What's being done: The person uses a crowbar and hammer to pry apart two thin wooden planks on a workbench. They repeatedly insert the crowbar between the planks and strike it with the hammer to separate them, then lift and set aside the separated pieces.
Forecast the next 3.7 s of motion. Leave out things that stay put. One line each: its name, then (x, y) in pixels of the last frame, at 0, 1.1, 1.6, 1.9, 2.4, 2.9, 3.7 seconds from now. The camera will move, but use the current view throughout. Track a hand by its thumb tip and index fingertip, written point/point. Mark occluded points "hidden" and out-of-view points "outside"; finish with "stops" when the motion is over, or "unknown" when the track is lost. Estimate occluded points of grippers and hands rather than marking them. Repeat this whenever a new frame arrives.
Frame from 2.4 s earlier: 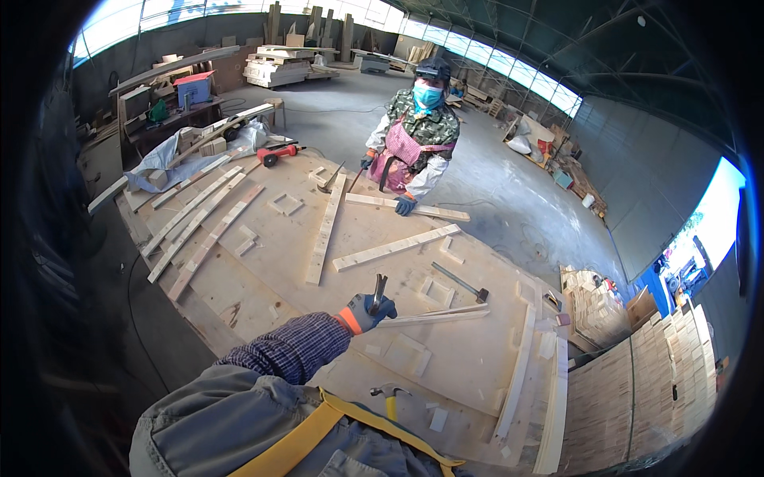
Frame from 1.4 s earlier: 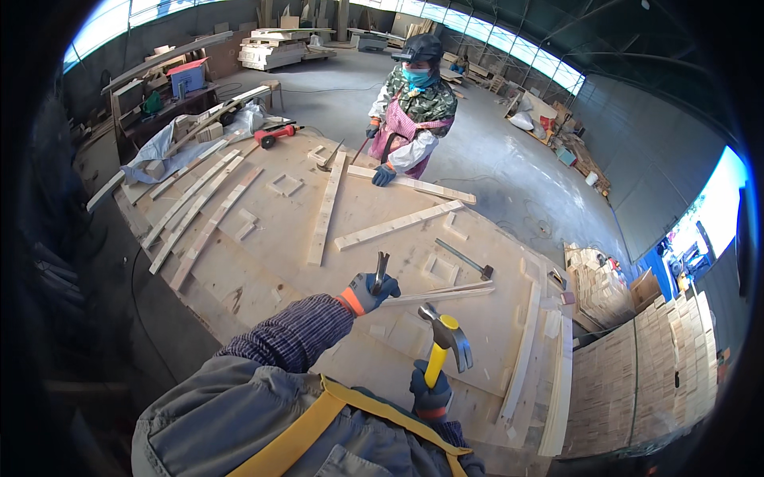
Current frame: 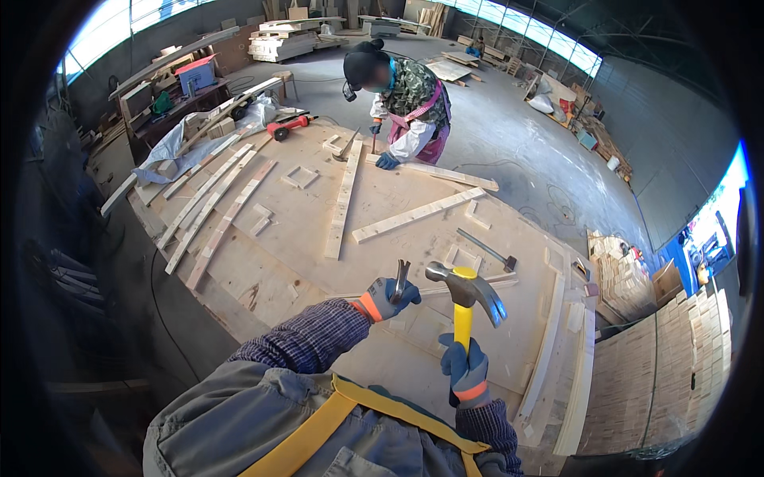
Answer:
dark steel crowbar: (398, 290) (394, 276) (391, 282) (386, 320) (385, 326) (384, 325) (385, 341)
claw hammer with yellow and blue handle: (463, 320) (473, 295) (463, 292) (456, 349) (431, 389) (433, 396) (439, 413)
pair of joined thin wooden planks: (427, 290) (427, 290) (427, 290) (427, 290) (427, 290) (427, 290) (423, 305)
left hand: (406, 297)/(412, 299) (404, 283)/(412, 285) (406, 289)/(411, 287) (403, 339)/(410, 338) (403, 371)/(410, 368) (405, 372)/(413, 371) (411, 375)/(415, 370)
right hand: (457, 342)/(446, 341) (475, 329)/(462, 324) (465, 325)/(455, 327) (450, 375)/(448, 383) (433, 409)/(443, 408) (419, 387)/(418, 387) (398, 379)/(393, 377)

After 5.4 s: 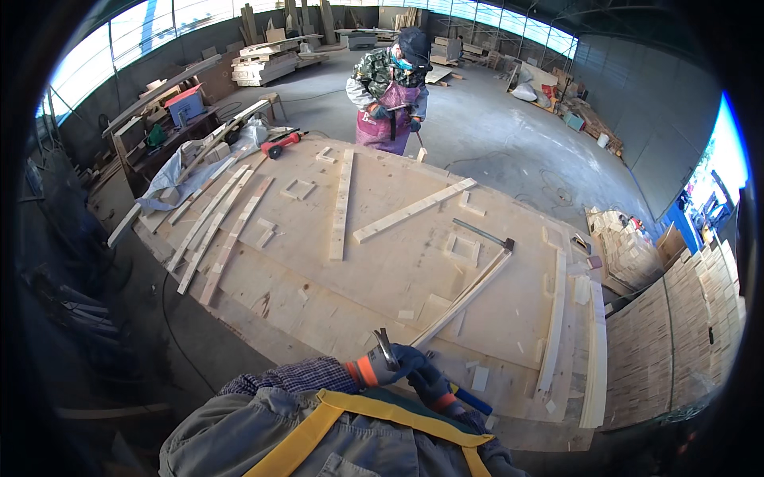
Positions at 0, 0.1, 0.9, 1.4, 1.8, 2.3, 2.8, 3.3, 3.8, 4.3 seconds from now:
dark steel crowbar: (390, 358) (391, 357) (382, 351) (379, 350) (376, 349) (373, 346) (372, 345) (370, 347) (412, 329) (443, 354)
pair of joined thin wooden planks: (448, 315) (448, 315) (447, 312) (446, 312) (447, 313) (445, 313) (444, 313) (446, 317) (468, 295) (450, 287)
left hand: (415, 365)/(424, 362) (416, 365)/(424, 362) (407, 362)/(418, 358) (405, 361)/(415, 357) (404, 361)/(413, 356) (401, 356)/(409, 353) (400, 355)/(410, 350) (402, 350)/(410, 353) (439, 341)/(452, 325) (443, 378)/(455, 358)
right hand: (412, 373)/(410, 366) (410, 374)/(408, 367) (403, 372)/(399, 365) (402, 372)/(403, 370) (400, 374)/(400, 366) (400, 373)/(399, 366) (399, 374)/(399, 367) (407, 366)/(407, 356) (436, 312)/(448, 280) (453, 322)/(462, 298)

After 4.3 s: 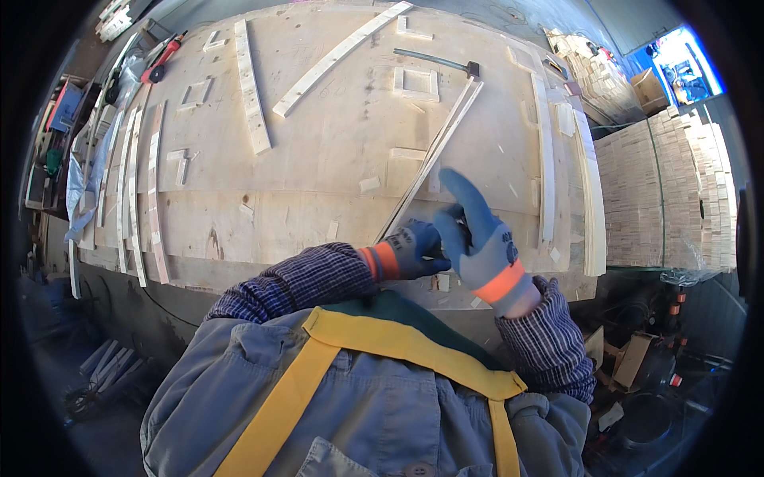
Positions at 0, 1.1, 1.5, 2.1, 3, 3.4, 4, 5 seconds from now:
dark steel crowbar: (437, 248) (428, 276) (417, 267) (424, 256) (408, 259) (397, 258) (411, 257) (418, 249)
pair of joined thin wooden planks: (427, 165) (408, 177) (401, 167) (410, 170) (382, 203) (392, 186) (405, 169) (408, 172)
left hand: (441, 265)/(449, 235) (380, 267)/(368, 262) (381, 273)/(369, 264) (379, 270)/(368, 262) (344, 265)/(329, 259) (354, 244)/(347, 248) (351, 252)/(345, 255) (348, 249)/(343, 251)
right hand: (444, 217)/(449, 178) (500, 320)/(490, 312) (500, 309)/(495, 303) (506, 262)/(499, 253) (482, 239)/(468, 243) (475, 248)/(458, 247) (495, 277)/(481, 271) (495, 249)/(483, 241)

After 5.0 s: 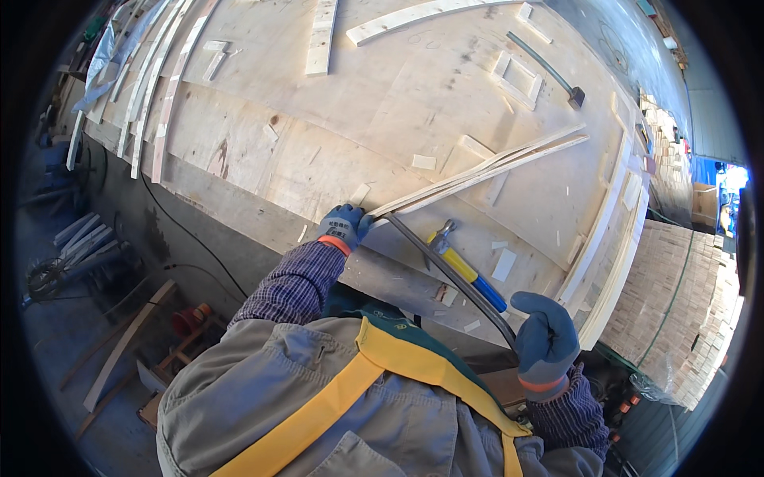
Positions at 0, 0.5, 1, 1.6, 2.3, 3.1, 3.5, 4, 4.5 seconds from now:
dark steel crowbar: (454, 274) (441, 284) (445, 288) (431, 293) (447, 279) (445, 274) (448, 268) (445, 289) (459, 333)
right hand: (534, 317)/(527, 304) (508, 357)/(511, 342) (517, 348)/(517, 335) (493, 363)/(504, 318) (519, 339)/(510, 324) (527, 333)/(513, 331) (525, 314)/(519, 313) (506, 349)/(500, 330) (534, 416)/(533, 401)

